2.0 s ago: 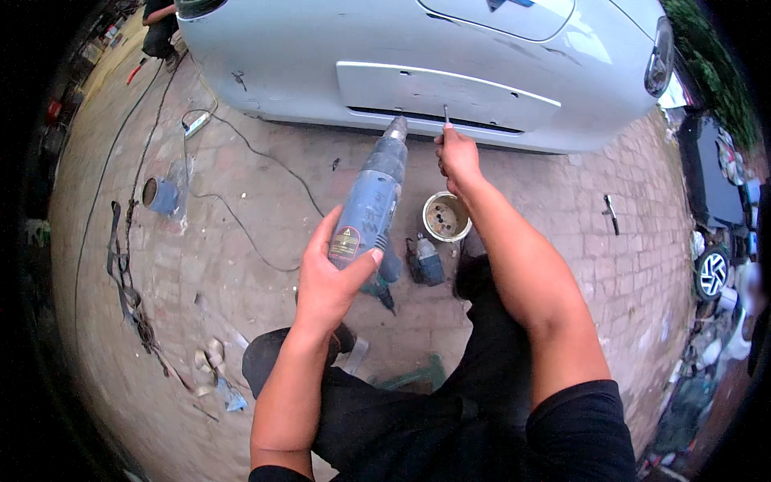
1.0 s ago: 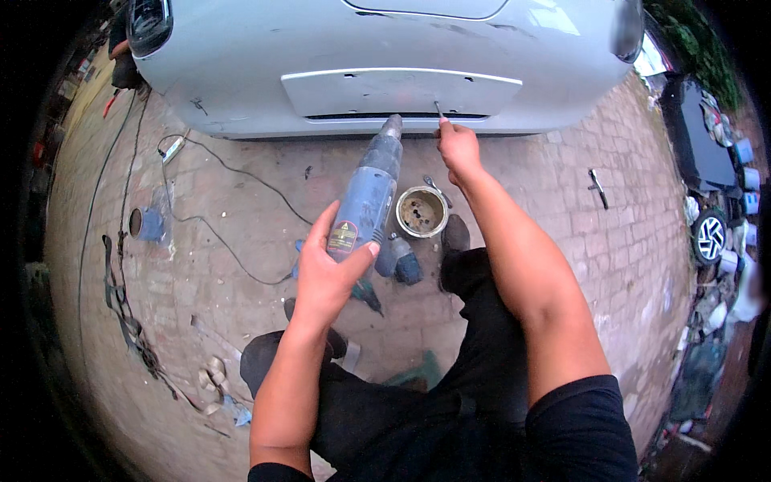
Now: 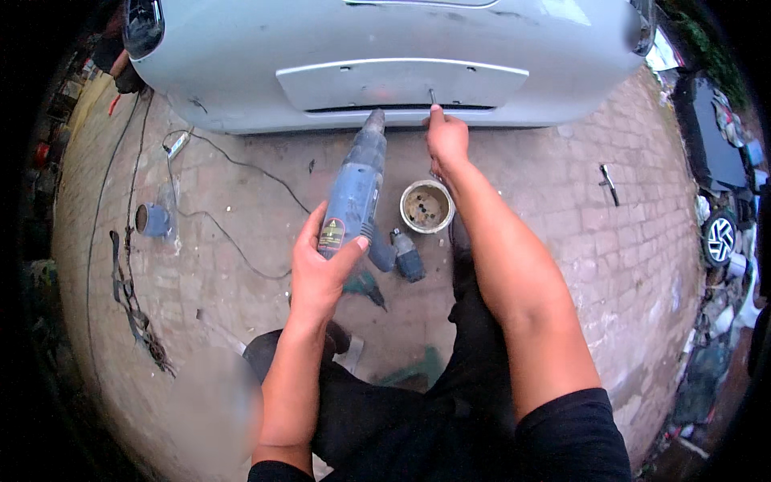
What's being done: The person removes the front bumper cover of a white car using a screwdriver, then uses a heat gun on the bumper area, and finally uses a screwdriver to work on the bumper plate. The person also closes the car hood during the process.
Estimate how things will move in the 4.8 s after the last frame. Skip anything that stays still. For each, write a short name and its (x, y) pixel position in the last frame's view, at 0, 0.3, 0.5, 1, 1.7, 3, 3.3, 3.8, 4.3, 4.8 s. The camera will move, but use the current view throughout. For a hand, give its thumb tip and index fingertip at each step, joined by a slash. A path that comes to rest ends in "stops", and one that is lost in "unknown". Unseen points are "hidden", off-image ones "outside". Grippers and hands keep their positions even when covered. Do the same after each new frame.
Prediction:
blue heat gun: (355, 186) (348, 188) (347, 186) (338, 193) (313, 205) (313, 206) (301, 209) (297, 210) (300, 214) (305, 194)
screwdriver with teal handle: (434, 102) (433, 102) (421, 102) (413, 104) (388, 102) (381, 104) (377, 98) (368, 93) (367, 99) (376, 97)
left hand: (362, 239)/(331, 204) (358, 239)/(329, 206) (357, 238)/(327, 204) (348, 246)/(321, 211) (325, 252)/(302, 222) (324, 257)/(301, 227) (317, 262)/(294, 228) (313, 265)/(290, 231) (314, 268)/(291, 234) (318, 249)/(293, 214)
right hand: (435, 107)/(424, 127) (433, 107)/(423, 127) (423, 106)/(412, 126) (413, 107)/(403, 126) (390, 106)/(380, 127) (384, 107)/(378, 128) (379, 103)/(370, 126) (370, 100)/(361, 122) (370, 105)/(361, 129) (378, 100)/(369, 121)

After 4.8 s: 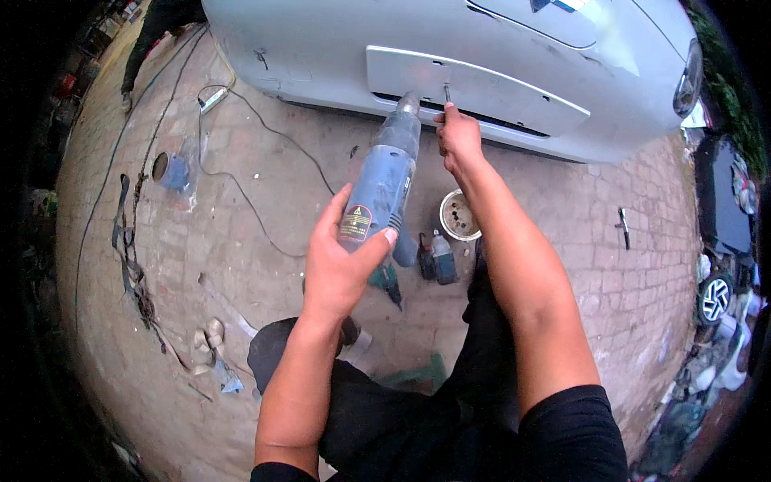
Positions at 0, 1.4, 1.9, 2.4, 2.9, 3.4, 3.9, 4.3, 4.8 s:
blue heat gun: (383, 175) (364, 213) (364, 219) (365, 219) (367, 218) (373, 217) (373, 215) (391, 213) (396, 214)
screwdriver with teal handle: (448, 100) (442, 103) (442, 99) (441, 99) (439, 99) (439, 93) (439, 93) (513, 124) (515, 119)
left hand: (390, 233)/(360, 192) (361, 249)/(336, 214) (365, 254)/(336, 218) (362, 255)/(334, 219) (366, 253)/(337, 218) (374, 252)/(345, 216) (372, 253)/(344, 217) (387, 248)/(361, 210) (391, 249)/(366, 214)
right hand: (449, 104)/(435, 121) (443, 108)/(429, 125) (443, 102)/(425, 120) (441, 102)/(424, 120) (440, 104)/(423, 120) (439, 96)/(422, 112) (438, 97)/(423, 115) (513, 128)/(503, 141) (516, 124)/(502, 140)

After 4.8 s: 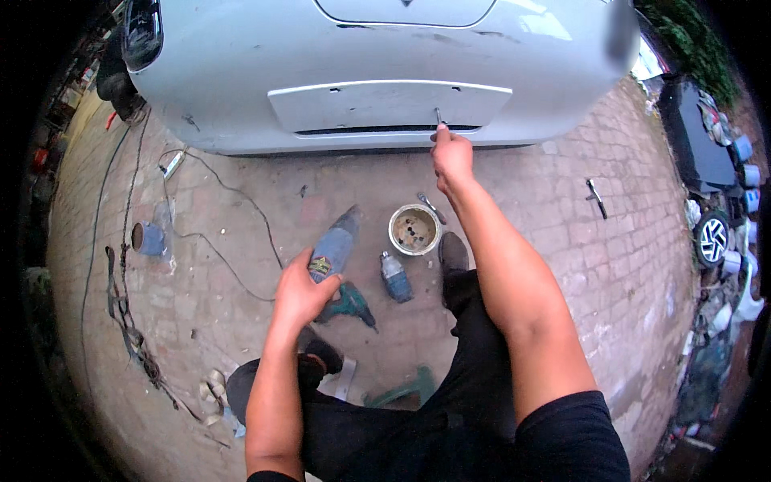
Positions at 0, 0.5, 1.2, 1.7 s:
blue heat gun: (335, 245) (334, 244) (322, 251) (285, 237)
screwdriver with teal handle: (440, 122) (456, 120) (367, 120) (356, 164)
left hand: (334, 278)/(309, 250) (335, 280)/(308, 251) (329, 283)/(303, 259) (267, 261)/(273, 251)
right hand: (441, 127)/(432, 146) (458, 125)/(446, 135) (366, 125)/(354, 138) (341, 181)/(354, 191)

